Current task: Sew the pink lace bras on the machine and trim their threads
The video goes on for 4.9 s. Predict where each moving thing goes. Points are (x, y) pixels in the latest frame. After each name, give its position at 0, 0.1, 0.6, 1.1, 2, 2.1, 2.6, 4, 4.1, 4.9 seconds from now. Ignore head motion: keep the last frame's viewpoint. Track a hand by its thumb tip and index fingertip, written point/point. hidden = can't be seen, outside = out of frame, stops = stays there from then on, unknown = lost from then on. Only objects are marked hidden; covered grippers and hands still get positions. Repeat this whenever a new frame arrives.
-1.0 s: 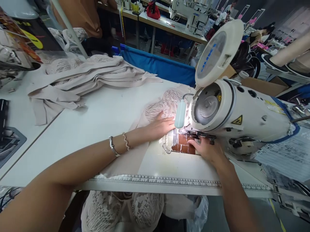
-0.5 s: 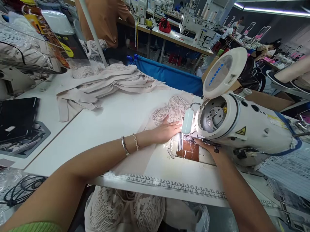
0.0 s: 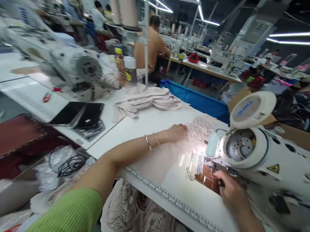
pink lace bra: (191, 139) (186, 142) (158, 199) outside outside outside outside outside outside outside
orange and black thread snips: (220, 183) (207, 182) (201, 231) outside outside outside outside outside stops
left hand: (183, 135)/(186, 135) (178, 140)/(178, 143) (161, 200)/(172, 192) outside (178, 230)/(157, 221) (179, 229)/(159, 220) outside/(159, 223) outside/(163, 227) outside/(162, 227) outside/(161, 224)
right hand: (217, 173)/(213, 175) (209, 176)/(204, 174) (188, 216)/(186, 217) outside outside outside outside outside outside outside

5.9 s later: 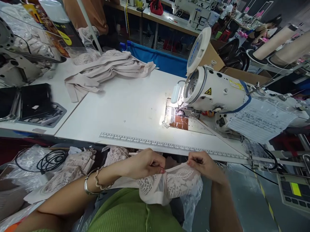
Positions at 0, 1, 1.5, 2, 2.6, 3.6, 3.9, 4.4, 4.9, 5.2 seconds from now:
pink lace bra: (165, 184) (163, 164) (163, 172) (163, 183) (157, 173) (158, 174) (160, 178) (160, 176) (157, 176) (157, 178)
orange and black thread snips: (198, 161) (202, 137) stops
small thin seam ripper: hidden hidden hidden hidden (181, 168) hidden hidden (203, 161) (198, 162) (195, 162)
left hand: (167, 171)/(157, 174) (179, 145)/(177, 148) unknown
right hand: (186, 158)/(194, 166) (207, 135)/(203, 137) unknown

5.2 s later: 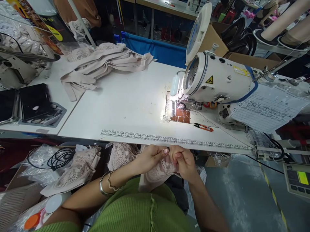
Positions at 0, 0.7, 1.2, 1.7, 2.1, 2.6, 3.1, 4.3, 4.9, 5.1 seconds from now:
pink lace bra: (159, 171) (162, 165) (161, 167) (161, 167) (160, 171) (162, 174) (163, 173) (160, 166) (161, 171) (163, 171)
small thin seam ripper: (197, 155) (189, 157) hidden hidden hidden hidden hidden hidden hidden hidden
left hand: (172, 150)/(167, 164) (171, 153)/(169, 159) (170, 149)/(174, 155) (170, 149)/(175, 154) (177, 155)/(176, 162) (181, 157)/(176, 167) (181, 155)/(173, 164) (175, 149)/(173, 159) (177, 155)/(168, 163) (174, 154)/(165, 162)
right hand: (178, 151)/(176, 163) (180, 150)/(180, 160) (183, 155)/(173, 144) (183, 155)/(172, 142) (180, 153)/(173, 150) (193, 141)/(194, 161) (194, 139)/(194, 158) (182, 145)/(180, 154) (180, 152)/(183, 163) (197, 149)/(194, 159)

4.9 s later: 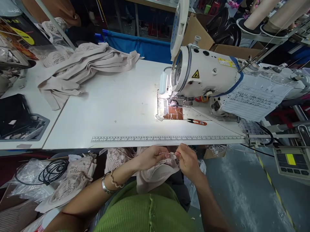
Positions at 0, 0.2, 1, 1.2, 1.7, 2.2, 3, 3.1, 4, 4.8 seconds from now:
pink lace bra: (157, 171) (159, 171) (159, 165) stops
left hand: (172, 154)/(164, 162) (169, 153)/(161, 162) (163, 146)/(164, 151) (162, 146)/(164, 153) (163, 149)/(165, 154) (156, 154)/(159, 160) (160, 153)/(165, 154) (160, 152)/(164, 153) (161, 150)/(163, 158) (160, 149)/(161, 158)
right hand: (175, 150)/(179, 161) (191, 146)/(190, 155) (177, 149)/(177, 159) (177, 149)/(178, 158) (171, 149)/(170, 154) (173, 153)/(164, 142) (176, 146)/(169, 155) (179, 145)/(175, 156) (171, 149)/(170, 156) (176, 147)/(175, 153)

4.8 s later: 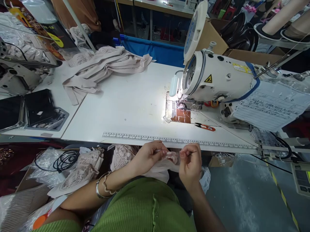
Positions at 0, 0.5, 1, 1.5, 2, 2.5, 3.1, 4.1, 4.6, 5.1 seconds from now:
pink lace bra: (164, 168) (160, 169) (157, 171) (163, 166) (160, 170) (166, 165) (161, 166) (162, 170) (164, 170) (165, 168)
small thin seam ripper: hidden hidden hidden (189, 155) (193, 153) (196, 150) (187, 156) (183, 157) hidden hidden
left hand: (166, 150)/(167, 159) (164, 152)/(167, 157) (166, 148)/(161, 155) (168, 146)/(165, 156) (170, 151)/(169, 158) (171, 147)/(166, 158) (169, 145)/(163, 155) (166, 154)/(163, 164) (169, 156)/(167, 163) (170, 154)/(167, 162)
right hand: (183, 150)/(182, 155) (178, 151)/(175, 158) (196, 146)/(199, 151) (181, 148)/(179, 156) (173, 152)/(168, 159) (189, 143)/(187, 144) (176, 149)/(176, 156) (180, 155)/(173, 143) (187, 150)/(179, 158) (184, 153)/(180, 159)

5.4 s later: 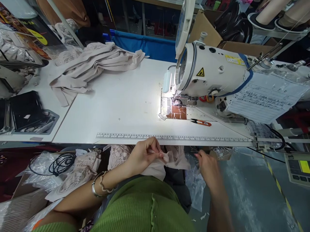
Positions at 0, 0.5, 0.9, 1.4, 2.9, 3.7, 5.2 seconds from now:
pink lace bra: (162, 164) (161, 166) stops
left hand: (163, 154)/(153, 155) (168, 154)/(167, 160) (167, 153)/(168, 159) (164, 153)/(174, 152) (170, 152)/(171, 160) (171, 154)/(174, 157) (174, 153)/(176, 157)
right hand: (194, 151)/(194, 158) (178, 149)/(176, 153) (184, 154)/(181, 159) (184, 155)/(171, 146) (176, 150)/(172, 154) (178, 153)/(178, 162) (180, 156)/(172, 145)

